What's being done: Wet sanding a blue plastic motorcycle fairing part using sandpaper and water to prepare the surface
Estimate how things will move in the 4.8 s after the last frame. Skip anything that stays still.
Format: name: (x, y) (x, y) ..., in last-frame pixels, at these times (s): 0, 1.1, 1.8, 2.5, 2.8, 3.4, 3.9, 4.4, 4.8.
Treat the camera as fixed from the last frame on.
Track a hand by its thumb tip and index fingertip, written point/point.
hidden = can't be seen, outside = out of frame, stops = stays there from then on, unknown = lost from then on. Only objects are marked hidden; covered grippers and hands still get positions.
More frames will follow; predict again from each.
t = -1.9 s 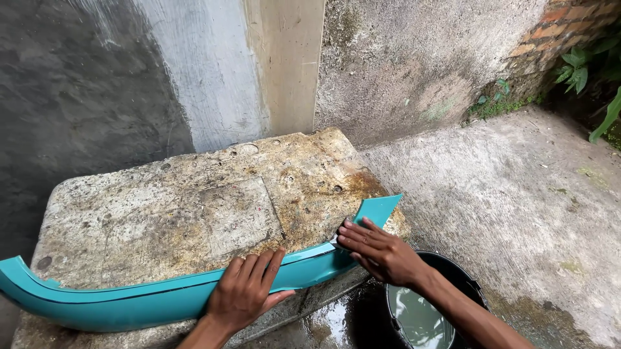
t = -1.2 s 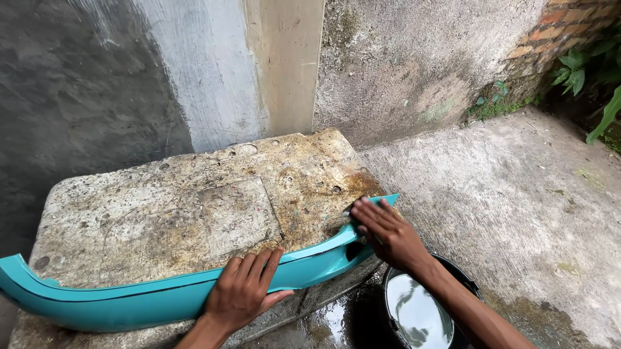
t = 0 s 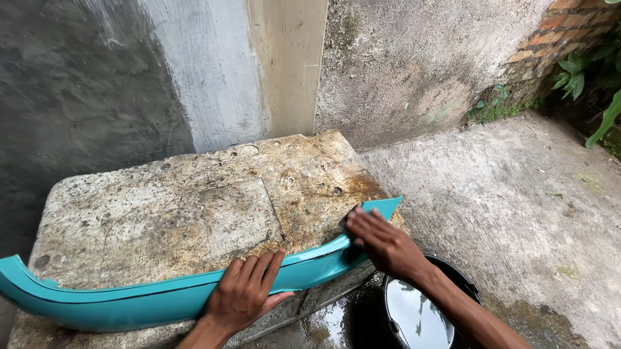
dark piece of sandpaper: (351, 219) (343, 232) (360, 212) (347, 228) (359, 208) (365, 204) (365, 204) (371, 201) (364, 206)
right hand: (356, 248)/(346, 224) (353, 258)/(340, 236) (366, 236)/(357, 214) (353, 256)/(343, 232) (364, 235)/(358, 209) (362, 233)/(358, 206) (363, 233)/(359, 206) (368, 226)/(364, 202) (362, 230)/(358, 206)

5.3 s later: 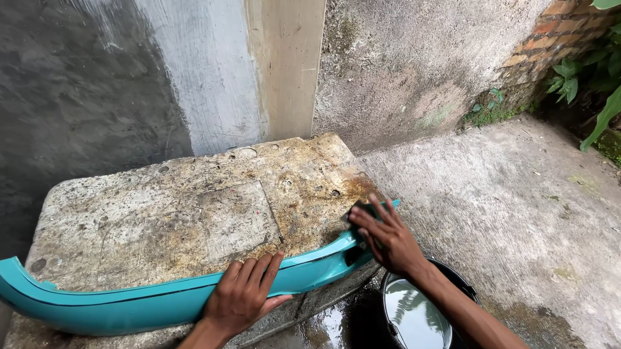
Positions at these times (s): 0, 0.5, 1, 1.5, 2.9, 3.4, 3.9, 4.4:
dark piece of sandpaper: (357, 215) (361, 209) (362, 207) (363, 206) (347, 235) stops
right hand: (361, 234)/(351, 216) (367, 228)/(357, 210) (366, 228)/(357, 208) (365, 229)/(357, 206) (351, 262)/(341, 242) (351, 264)/(339, 245) (356, 258)/(343, 241) (355, 254)/(342, 237)

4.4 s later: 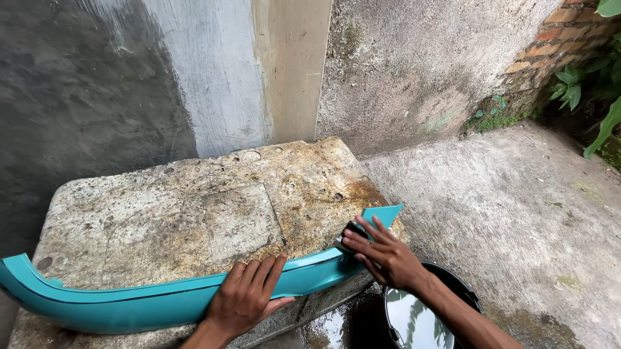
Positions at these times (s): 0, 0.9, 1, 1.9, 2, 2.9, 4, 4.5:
dark piece of sandpaper: (350, 237) (354, 226) (352, 230) (375, 212) (350, 227) (367, 211) (354, 231) (326, 254)
right hand: (357, 256)/(344, 239) (358, 250)/(350, 229) (356, 256)/(345, 235) (368, 236)/(364, 209) (355, 254)/(344, 230) (371, 234)/(363, 211) (354, 260)/(351, 231) (338, 277)/(326, 249)

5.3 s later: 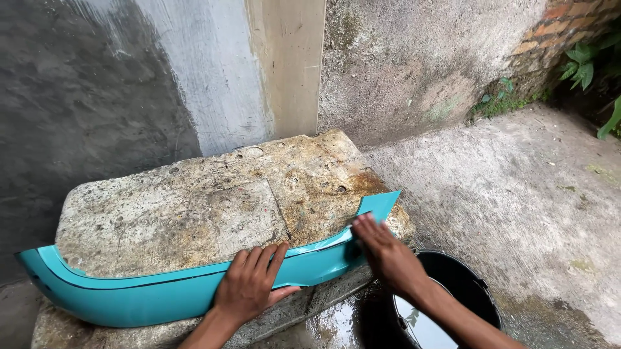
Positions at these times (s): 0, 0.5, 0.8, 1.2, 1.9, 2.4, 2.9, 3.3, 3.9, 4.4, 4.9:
dark piece of sandpaper: (357, 224) (360, 224) (349, 231) (330, 246) (349, 231) (350, 231) (343, 237) (336, 241) stops
right hand: (367, 242)/(355, 219) (371, 246)/(360, 220) (358, 257)/(347, 230) (340, 272)/(329, 243) (359, 253)/(346, 229) (364, 250)/(347, 231) (351, 257)/(339, 235) (346, 265)/(335, 238) stops

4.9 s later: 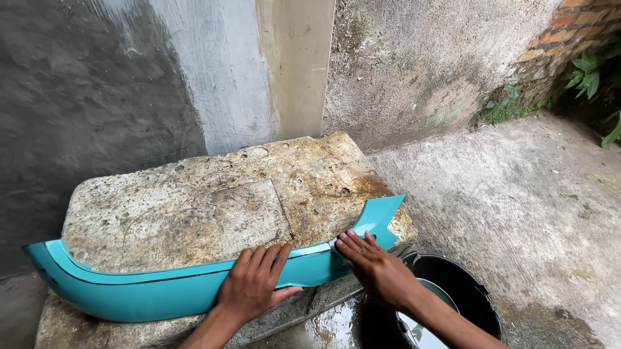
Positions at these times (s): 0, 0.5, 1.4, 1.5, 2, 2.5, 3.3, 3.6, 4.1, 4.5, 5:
dark piece of sandpaper: (339, 243) (345, 238) (351, 231) (345, 237) (345, 236) (351, 229) (372, 208) (351, 229) (348, 232) (357, 221) (361, 219)
right hand: (350, 267)/(338, 241) (354, 265)/(341, 240) (356, 261)/(347, 232) (349, 265)/(340, 240) (349, 264)/(340, 238) (352, 257)/(344, 232) (371, 231)/(366, 207) (354, 255)/(345, 231) (353, 258)/(344, 232) (366, 245)/(354, 223) (365, 245)/(360, 219)

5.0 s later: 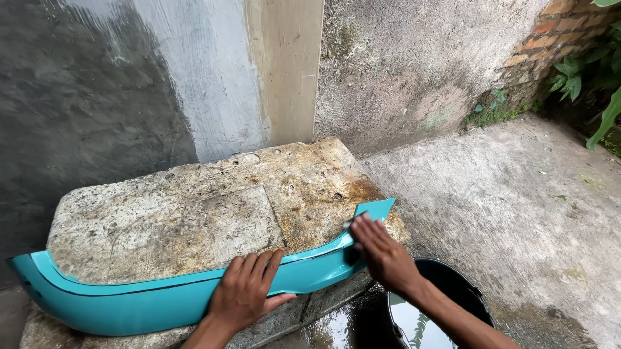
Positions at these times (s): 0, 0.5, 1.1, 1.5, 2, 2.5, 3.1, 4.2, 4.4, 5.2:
dark piece of sandpaper: (353, 224) (352, 226) (343, 239) (358, 222) (361, 219) (359, 219) (353, 226) (338, 241) (350, 225) (337, 242)
right hand: (358, 249)/(353, 224) (357, 253)/(352, 227) (346, 267)/(340, 240) (362, 246)/(358, 220) (365, 240)/(363, 216) (363, 241)/(361, 217) (358, 252)/(352, 227) (344, 268)/(334, 242) (358, 245)/(348, 223) (344, 268)/(335, 243)

